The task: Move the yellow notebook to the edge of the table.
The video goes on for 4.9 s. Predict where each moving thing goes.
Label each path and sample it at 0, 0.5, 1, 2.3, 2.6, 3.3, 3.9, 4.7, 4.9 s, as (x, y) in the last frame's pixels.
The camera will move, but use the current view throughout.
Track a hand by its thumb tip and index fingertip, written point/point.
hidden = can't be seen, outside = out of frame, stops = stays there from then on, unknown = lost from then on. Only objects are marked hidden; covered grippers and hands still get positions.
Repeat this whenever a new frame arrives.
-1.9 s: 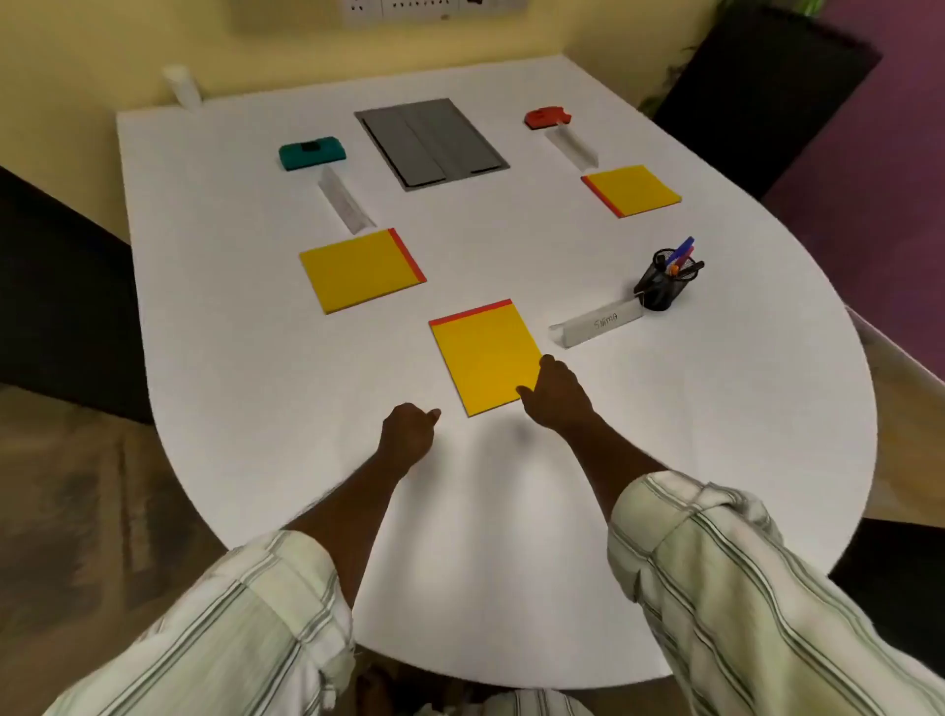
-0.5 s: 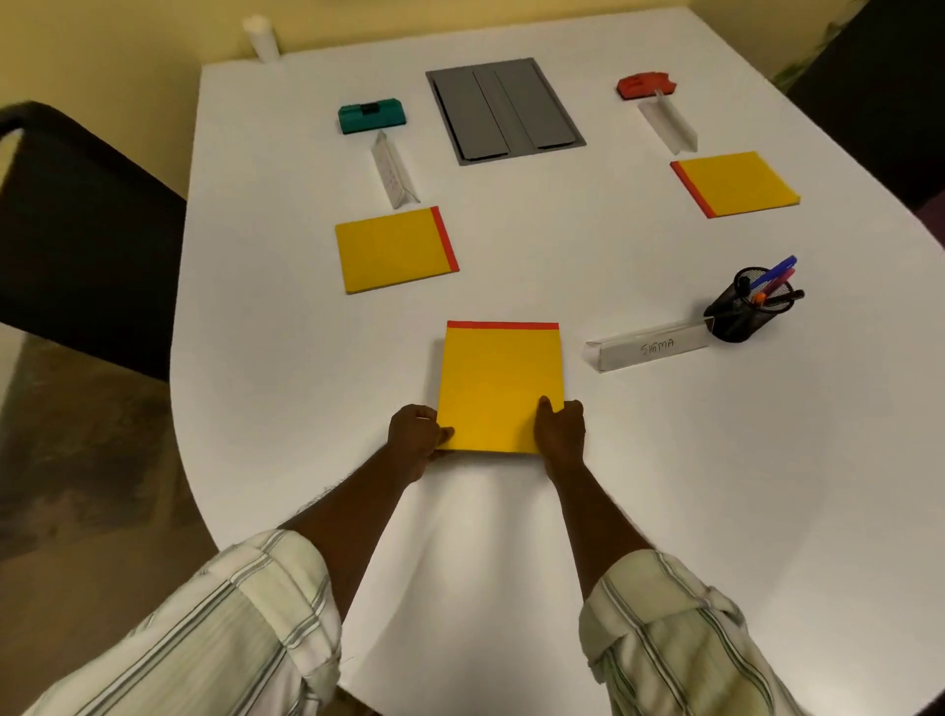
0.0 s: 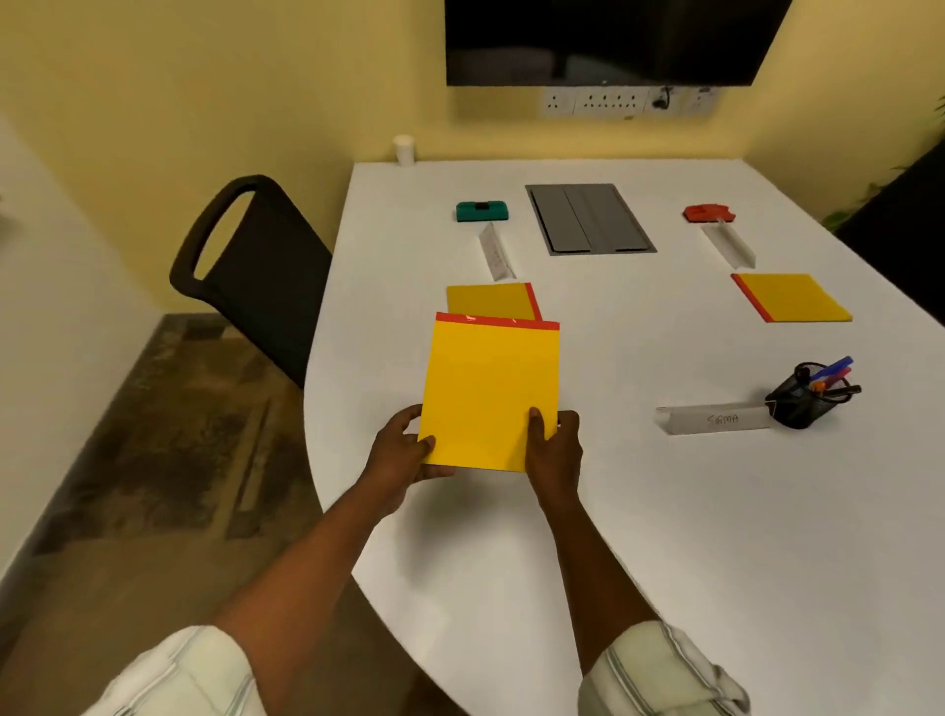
yellow notebook with red binding: (492, 393) (177, 386) (3, 322) (12, 125) (72, 108) (215, 63) (295, 62) (417, 105) (433, 115)
left hand: (426, 442)/(421, 409) (69, 465)/(59, 417) outside outside (40, 132)/(39, 119) (192, 90)/(195, 78) (271, 75)/(283, 70) (389, 109)/(394, 109) (410, 116)/(405, 114)
right hand: (532, 411)/(544, 418) (249, 418)/(285, 416) (64, 331)/(98, 327) (36, 149)/(58, 125) (92, 120)/(111, 101) (217, 79)/(228, 61) (279, 76)/(292, 68) (405, 115)/(418, 114) (421, 122)/(436, 125)

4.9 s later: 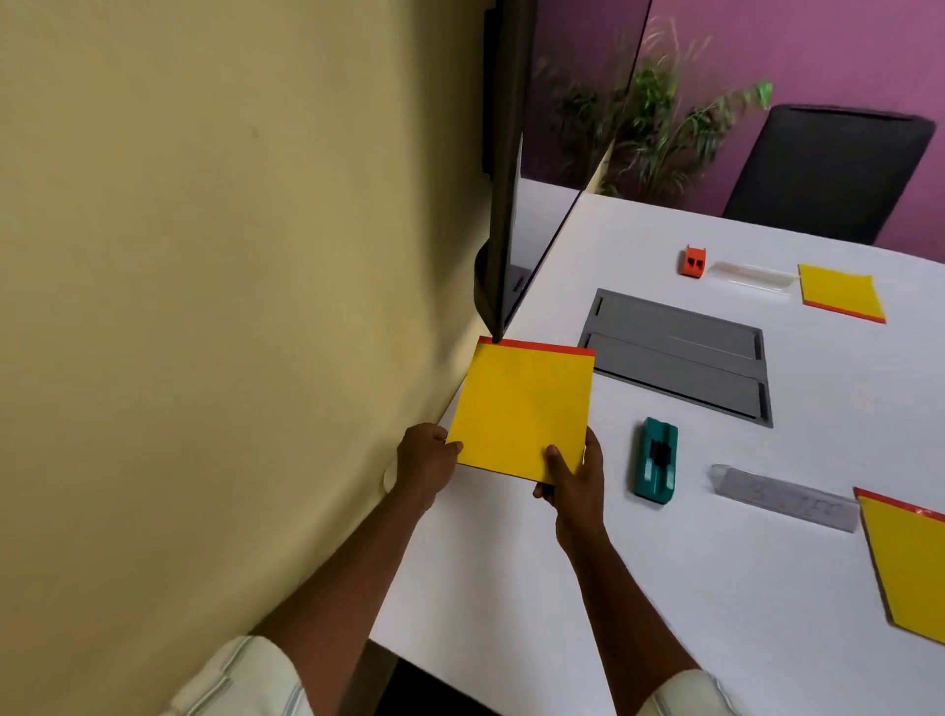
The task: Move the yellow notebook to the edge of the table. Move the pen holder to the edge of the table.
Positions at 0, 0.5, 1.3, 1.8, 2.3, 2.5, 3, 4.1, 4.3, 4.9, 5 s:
yellow notebook with red binding: (524, 409) (517, 394) (498, 410) (496, 410) stops
left hand: (459, 445)/(452, 450) (441, 411)/(439, 413) (448, 397)/(438, 396) (443, 398)/(435, 405) (448, 398)/(434, 396) (447, 396)/(433, 393) (444, 396)/(432, 391) (508, 639)/(506, 575) outside/(557, 683) unknown
right hand: (551, 446)/(574, 424) (533, 419)/(557, 405) (512, 425)/(534, 416) (502, 427)/(530, 419) (501, 437)/(532, 433) (503, 439)/(530, 436) (514, 442)/(529, 439) (512, 629)/(559, 600) outside/(610, 703) unknown

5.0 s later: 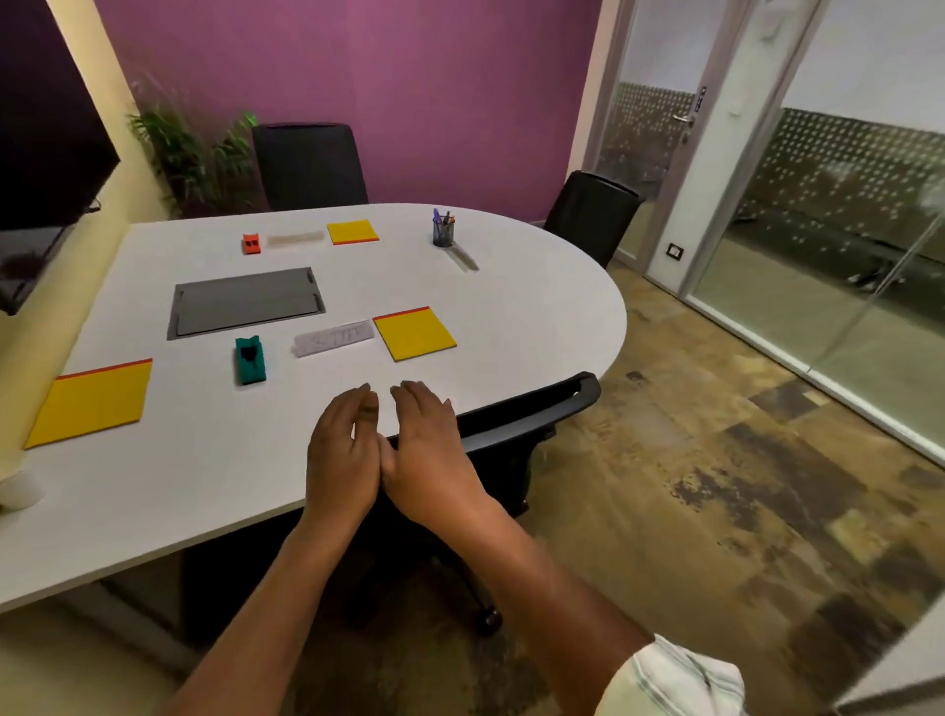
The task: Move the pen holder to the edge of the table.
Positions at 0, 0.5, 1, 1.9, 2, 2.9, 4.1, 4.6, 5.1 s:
left hand: (366, 399)/(369, 380) (625, 357)/(616, 346) (760, 279)/(758, 273) (819, 220)/(792, 212) (822, 219)/(795, 206) (764, 162)/(748, 150) (655, 119)/(635, 115) (600, 117)/(582, 115) (549, 110)/(533, 110)
right hand: (380, 428)/(396, 380) (632, 398)/(648, 356) (755, 320)/(783, 291) (826, 237)/(846, 225) (828, 228)/(847, 215) (767, 169)/(779, 159) (648, 123)/(648, 113) (591, 120)/(586, 112) (540, 115)/(530, 107)

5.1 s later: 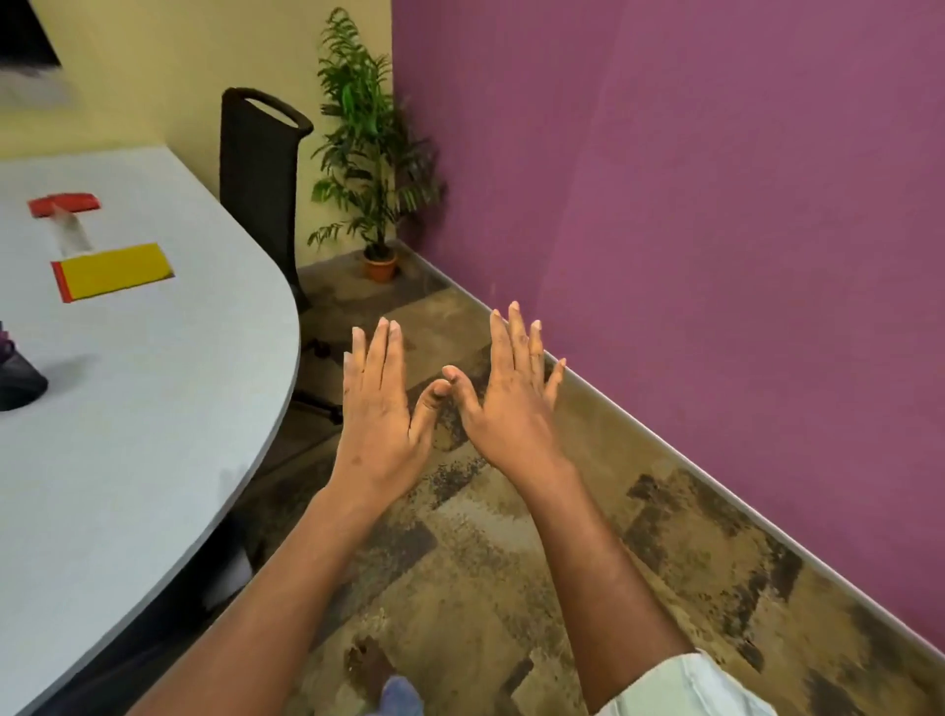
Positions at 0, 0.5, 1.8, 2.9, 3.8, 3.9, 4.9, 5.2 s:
black mesh pen holder with pens: (16, 376) (16, 376) (16, 376) outside outside outside (277, 279) (300, 297)
left hand: (442, 377)/(393, 318) (342, 247)/(306, 218) (24, 318)/outside (24, 353)/outside (20, 304)/outside (33, 296)/outside (309, 266)/(266, 265) (326, 270)/(296, 290)
right hand: (445, 362)/(492, 306) (348, 256)/(379, 215) (83, 290)/(74, 238) (1, 370)/outside (18, 317)/outside (33, 311)/outside (312, 284)/(260, 269) (337, 294)/(288, 285)

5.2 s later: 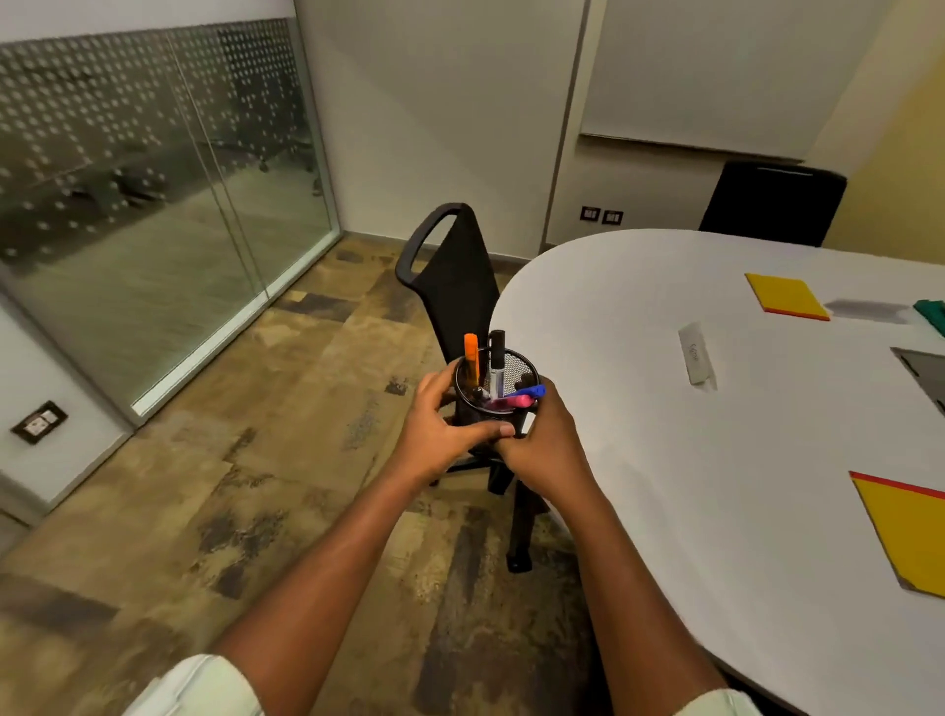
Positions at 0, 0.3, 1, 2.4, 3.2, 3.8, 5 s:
black mesh pen holder with pens: (496, 394) (431, 399) (263, 314) (314, 131) (431, 105) (510, 89) (672, 119)
left hand: (511, 430)/(478, 362) (452, 432)/(410, 369) (266, 331)/(245, 291) (313, 134)/(314, 119) (431, 109)/(432, 98) (507, 97)/(514, 84) (667, 123)/(680, 120)
right hand: (487, 440)/(506, 382) (432, 445)/(438, 385) (258, 346)/(270, 306) (296, 139)/(325, 133) (417, 111)/(441, 107) (496, 92)/(521, 93) (661, 126)/(686, 120)

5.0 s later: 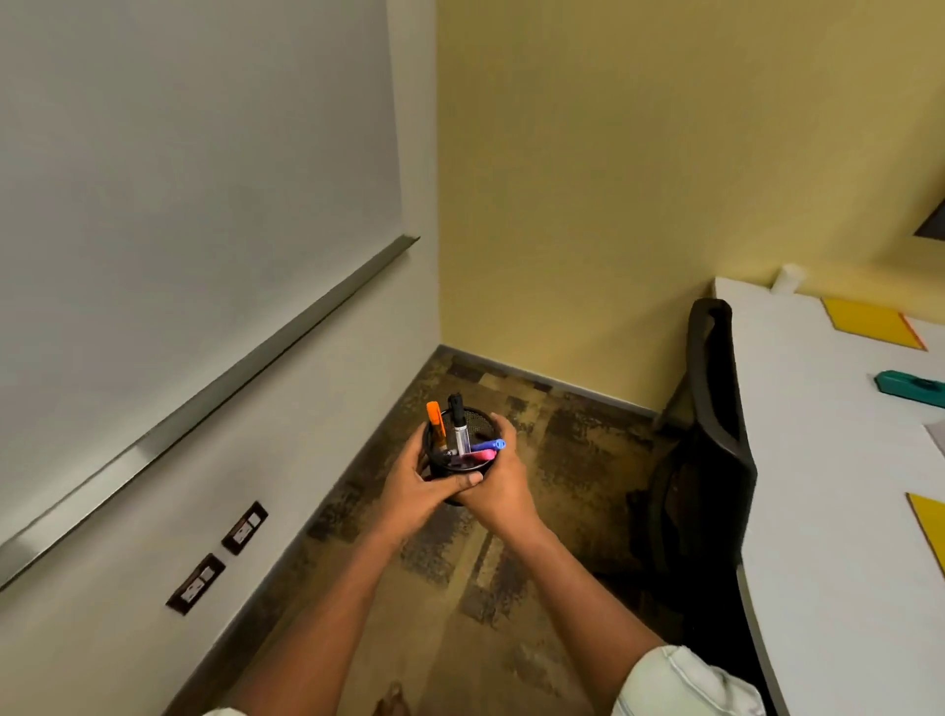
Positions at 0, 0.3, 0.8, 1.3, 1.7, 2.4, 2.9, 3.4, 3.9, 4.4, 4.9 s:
black mesh pen holder with pens: (462, 446) (462, 343) (513, 278) (581, 255) (631, 235) (712, 238) (792, 243) (868, 273) outside outside outside
left hand: (481, 476)/(452, 414) (470, 365)/(461, 322) (521, 290)/(513, 266) (580, 269)/(579, 251) (623, 244)/(631, 232) (704, 248)/(719, 233) (774, 252)/(800, 234) (841, 260)/(845, 267) (902, 293)/(900, 295) (942, 301)/outside outside
right hand: (435, 478)/(479, 409) (439, 370)/(478, 329) (497, 291)/(523, 270) (565, 260)/(590, 251) (611, 239)/(639, 236) (695, 236)/(724, 241) (764, 244)/(804, 248) (841, 268)/(881, 278) (930, 292)/outside outside outside

